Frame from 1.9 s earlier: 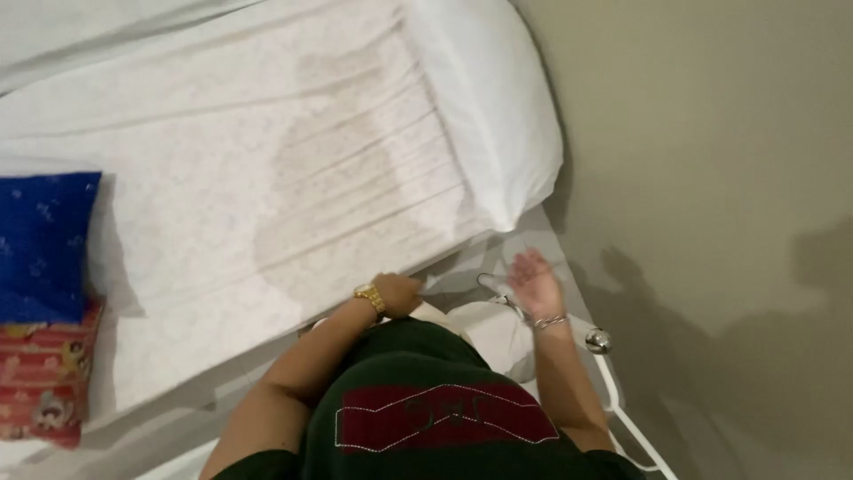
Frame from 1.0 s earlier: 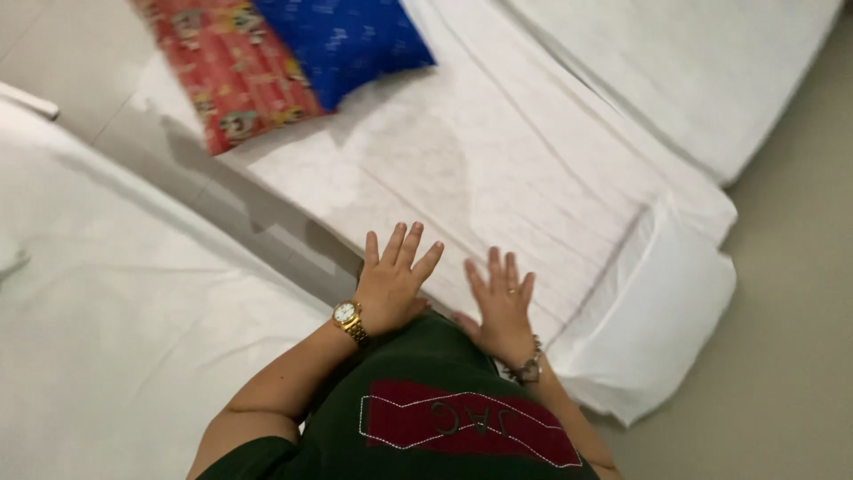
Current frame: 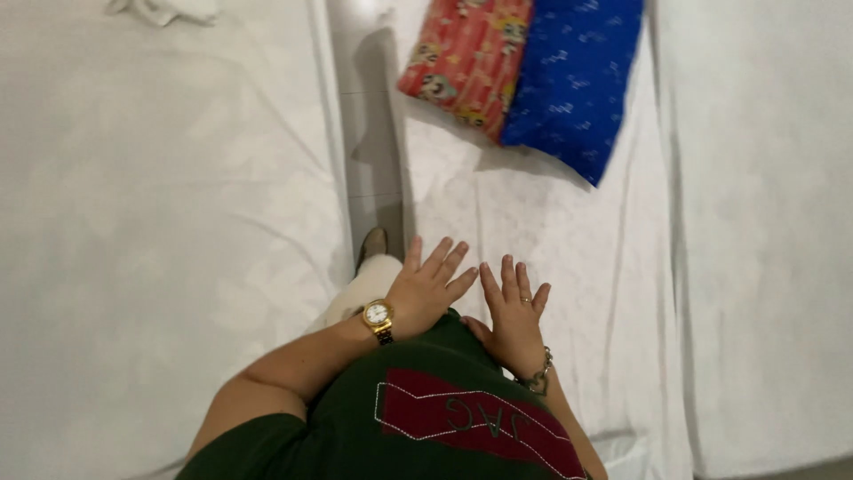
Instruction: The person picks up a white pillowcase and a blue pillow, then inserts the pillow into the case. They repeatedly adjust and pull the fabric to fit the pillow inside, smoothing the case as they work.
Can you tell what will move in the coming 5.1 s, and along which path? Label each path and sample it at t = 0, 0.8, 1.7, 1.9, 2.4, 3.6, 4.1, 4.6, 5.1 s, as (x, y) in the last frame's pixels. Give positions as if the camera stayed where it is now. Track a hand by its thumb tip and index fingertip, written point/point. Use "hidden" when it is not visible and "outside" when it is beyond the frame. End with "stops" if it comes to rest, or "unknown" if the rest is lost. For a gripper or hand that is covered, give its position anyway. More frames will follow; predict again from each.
white pillowcase: (163, 9) (163, 9) (163, 9) (163, 9) (163, 9) outside outside outside outside
left hand: (450, 298)/(474, 267) (385, 154)/(398, 115) (383, 90)/(383, 51) (358, 64)/(356, 38) outside outside outside outside outside
right hand: (465, 320)/(485, 265) (413, 164)/(405, 107) (415, 94)/(395, 50) (401, 60)/(379, 18) outside outside outside outside outside

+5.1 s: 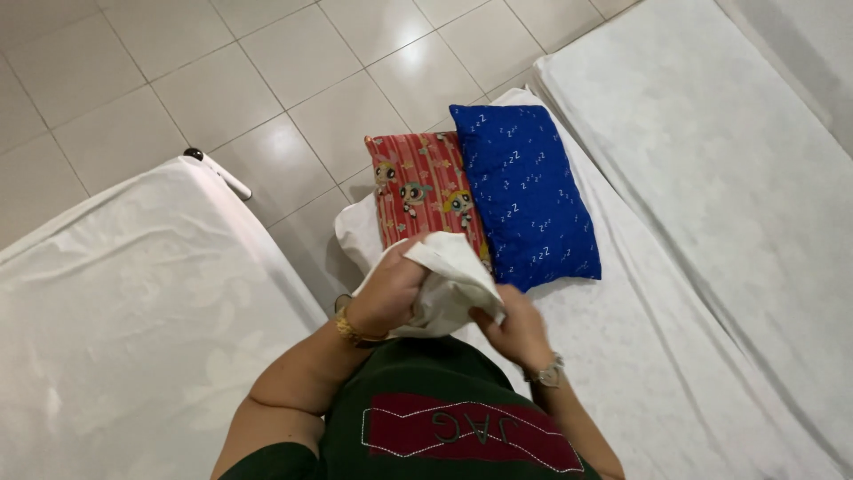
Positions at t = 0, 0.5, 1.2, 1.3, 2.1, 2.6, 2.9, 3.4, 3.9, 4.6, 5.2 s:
white pillowcase: (446, 283) (485, 294) (445, 301) (458, 322) (452, 319) (463, 274) (484, 298) (457, 332) (377, 315) (318, 226) (329, 237)
left hand: (438, 256)/(462, 245) (453, 320)/(435, 233) (422, 308)/(406, 284) (377, 294)/(378, 257) (385, 318)/(397, 289) (394, 270)/(393, 244) (444, 324)/(455, 272) (418, 388)/(425, 333) (359, 329)/(369, 317) (279, 228)/(312, 203) (291, 223)/(315, 207)
right hand: (475, 312)/(484, 294) (529, 297)/(492, 283) (476, 323)/(467, 293) (537, 315)/(504, 298) (521, 283)/(510, 283) (530, 270)/(520, 261) (492, 305)/(478, 273) (513, 342)/(511, 313) (395, 338)/(389, 293) (338, 271)/(353, 245) (335, 275)/(336, 232)

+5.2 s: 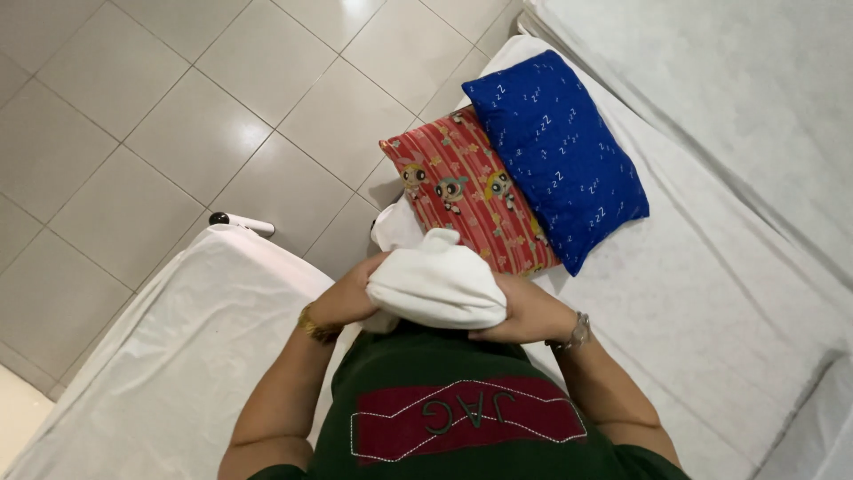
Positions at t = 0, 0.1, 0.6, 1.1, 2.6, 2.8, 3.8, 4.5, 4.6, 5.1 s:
white pillowcase: (436, 283) (433, 281) (454, 243) (372, 165) (257, 35) outside outside (442, 63) (432, 60) (440, 80)
blue pillow with Z pattern: (557, 157) (557, 157) (557, 157) (557, 157) (557, 157) (557, 157) (557, 157) (557, 137) (557, 135) (646, 77)
left hand: (401, 286)/(414, 258) (410, 309)/(419, 269) (390, 210)/(380, 194) (308, 188)/(317, 170) (210, 47)/(218, 35) outside outside (470, 85)/(452, 75) (473, 87)/(460, 92) (639, 12)/(624, 2)
right hand: (472, 330)/(453, 283) (481, 311)/(473, 279) (482, 321)/(468, 285) (399, 168)/(404, 147) (287, 57)/(281, 20) (341, 24)/outside outside (418, 42)/(432, 75) (410, 43)/(424, 77) (405, 66)/(427, 103)

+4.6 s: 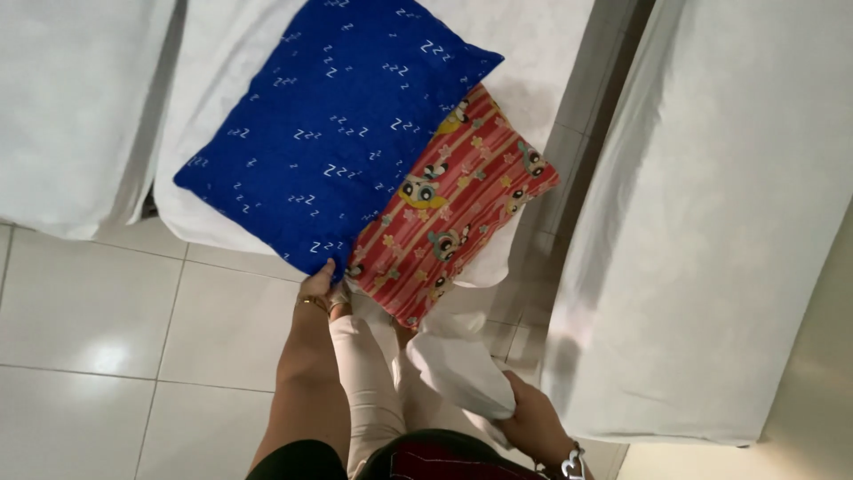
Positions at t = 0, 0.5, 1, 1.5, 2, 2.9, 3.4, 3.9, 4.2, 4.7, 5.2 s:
white pillowcase: (460, 369) (513, 364) (667, 444) outside outside outside outside outside outside outside outside
blue pillow with Z pattern: (333, 123) (349, 78) (427, 477) outside outside outside outside outside outside (755, 472) (794, 475)
left hand: (331, 256)/(330, 262) (373, 175)/(353, 200) outside outside outside outside outside outside outside outside outside
right hand: (481, 410)/(487, 369) (532, 411)/(545, 366) outside/(714, 457) outside outside outside outside outside outside outside outside

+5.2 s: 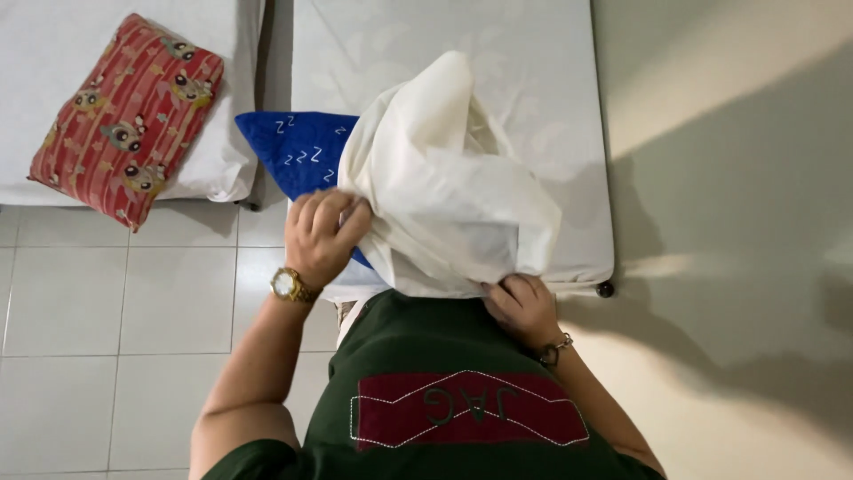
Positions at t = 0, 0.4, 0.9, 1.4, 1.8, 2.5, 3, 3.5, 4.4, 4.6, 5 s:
white pillowcase: (450, 193) (456, 202) (442, 207) (439, 198) (449, 181) (427, 207) (392, 209) (410, 211) (416, 195) (424, 191) (433, 180)
blue pillow with Z pattern: (317, 160) (317, 171) (341, 185) (369, 240) (348, 180) (330, 144) hidden hidden hidden hidden (377, 248)
left hand: (361, 209)/(368, 207) (349, 241)/(367, 232) (310, 163)/(295, 146) (383, 198)/(401, 176) (352, 191)/(393, 194) (322, 187)/(349, 178) (275, 132)/(268, 123) (303, 190)/(311, 199) (334, 197)/(332, 186) (340, 198)/(332, 191) (335, 186)/(332, 190)
right hand: (487, 291)/(490, 286) (595, 241)/(585, 243) (419, 124)/(411, 108) (391, 123)/(392, 101) (395, 119)/(394, 90) (428, 114)/(414, 98) (413, 166)/(397, 151) (439, 147)/(436, 152) (529, 218)/(520, 212) (514, 207)/(516, 201) (511, 204)/(508, 193)

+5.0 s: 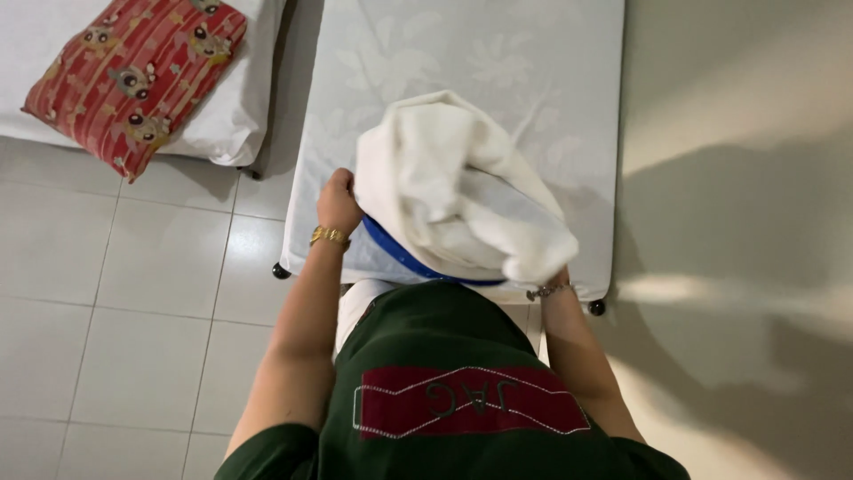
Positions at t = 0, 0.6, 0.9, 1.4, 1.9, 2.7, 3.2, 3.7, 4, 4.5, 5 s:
white pillowcase: (460, 189) (468, 243) (460, 273) (443, 267) (497, 207) (461, 240) (441, 253) (450, 247) (441, 244) (446, 247) (408, 242)
blue pillow with Z pattern: (393, 249) (381, 162) (397, 189) (389, 181) (394, 256) (398, 169) (376, 174) (384, 169) (387, 161) (392, 169) (402, 159)
left hand: (359, 180)/(355, 183) (350, 178)/(368, 174) (366, 235)/(375, 222) (358, 222)/(364, 216) (385, 171)/(410, 173) (391, 185)/(392, 187) (373, 202)/(377, 205) (369, 203)/(355, 197) (350, 190)/(349, 189) (367, 213)/(368, 208) (312, 194)/(316, 184)
right hand: (535, 225)/(532, 213) (561, 206)/(541, 202) (493, 199)/(481, 199) (492, 202)/(493, 194) (433, 247)/(440, 219) (487, 258)/(502, 230) (466, 253)/(484, 240) (491, 276)/(486, 262) (502, 269)/(504, 257) (476, 251)/(471, 229) (559, 282)/(567, 274)

